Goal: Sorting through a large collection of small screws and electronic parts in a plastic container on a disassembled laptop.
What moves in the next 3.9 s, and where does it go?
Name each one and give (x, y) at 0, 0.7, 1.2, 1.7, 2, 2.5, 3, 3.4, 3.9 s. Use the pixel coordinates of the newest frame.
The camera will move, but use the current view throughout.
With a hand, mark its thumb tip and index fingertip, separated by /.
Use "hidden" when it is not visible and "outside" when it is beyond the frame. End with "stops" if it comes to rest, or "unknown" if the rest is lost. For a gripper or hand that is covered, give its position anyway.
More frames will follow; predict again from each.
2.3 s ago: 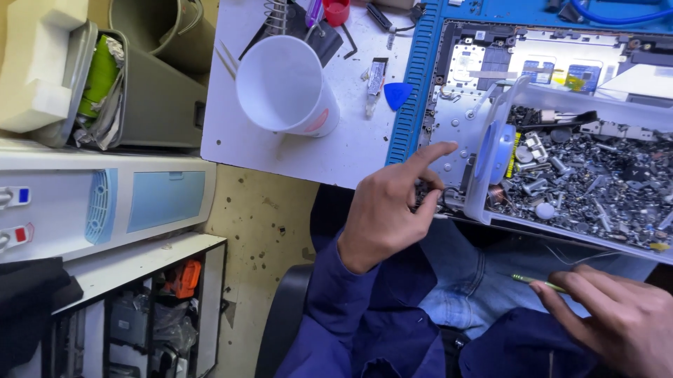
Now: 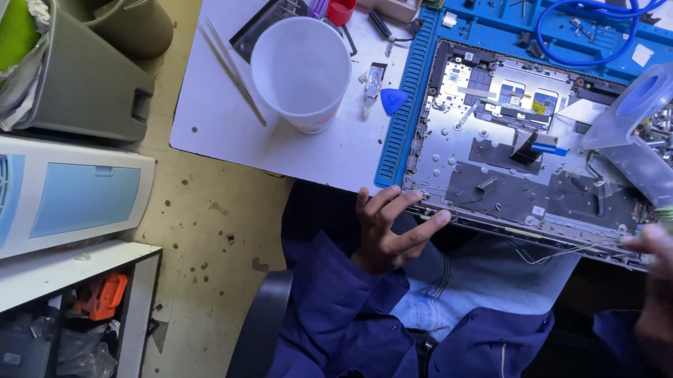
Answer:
small green screwdriver: (665, 217) (459, 198) (454, 197) (447, 198) (446, 198) hidden hidden hidden hidden
left hand: (428, 221)/(447, 217) (410, 216)/(439, 214) (410, 219)/(439, 213) (414, 214)/(439, 214) (419, 218)/(438, 216) (426, 220)/(430, 219) stops
right hand: (624, 285)/(632, 242) (505, 210)/(468, 200) (499, 209)/(466, 198) (493, 212)/(459, 197) (485, 215)/(465, 203) (456, 207)/(466, 219) (454, 204)/(456, 213) (467, 201)/(470, 219) (468, 219)/(444, 203)

